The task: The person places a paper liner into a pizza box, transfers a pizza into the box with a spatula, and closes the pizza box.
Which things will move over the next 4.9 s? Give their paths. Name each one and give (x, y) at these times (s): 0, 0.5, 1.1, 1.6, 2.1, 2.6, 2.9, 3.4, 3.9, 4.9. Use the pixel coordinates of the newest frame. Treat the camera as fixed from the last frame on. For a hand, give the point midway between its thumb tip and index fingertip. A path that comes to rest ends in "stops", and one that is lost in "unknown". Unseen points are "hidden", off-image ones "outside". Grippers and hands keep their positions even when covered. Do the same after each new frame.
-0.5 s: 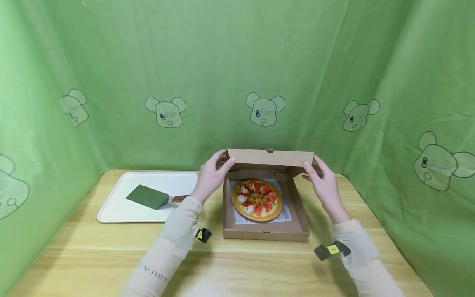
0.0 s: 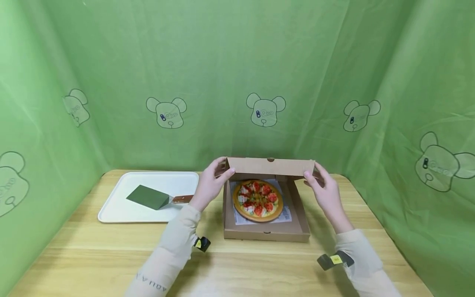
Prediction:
left hand: (242, 162) (242, 171) (242, 178) (242, 187) (243, 192) (242, 195) (242, 197) (243, 200) (242, 203) (242, 208)
right hand: (320, 166) (320, 174) (318, 182) (316, 191) (315, 196) (314, 199) (314, 201) (313, 203) (312, 207) (311, 213)

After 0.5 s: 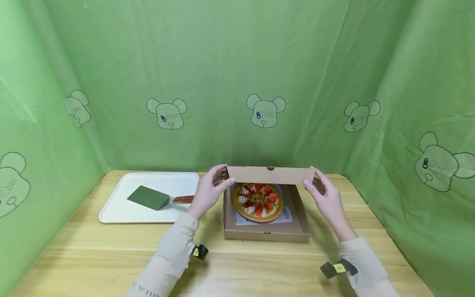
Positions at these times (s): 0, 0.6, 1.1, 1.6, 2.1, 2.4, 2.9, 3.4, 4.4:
left hand: (242, 171) (242, 179) (242, 187) (243, 192) (243, 195) (243, 197) (243, 200) (242, 204) (242, 209)
right hand: (320, 174) (318, 182) (316, 191) (315, 196) (314, 199) (314, 201) (313, 203) (312, 207) (311, 213)

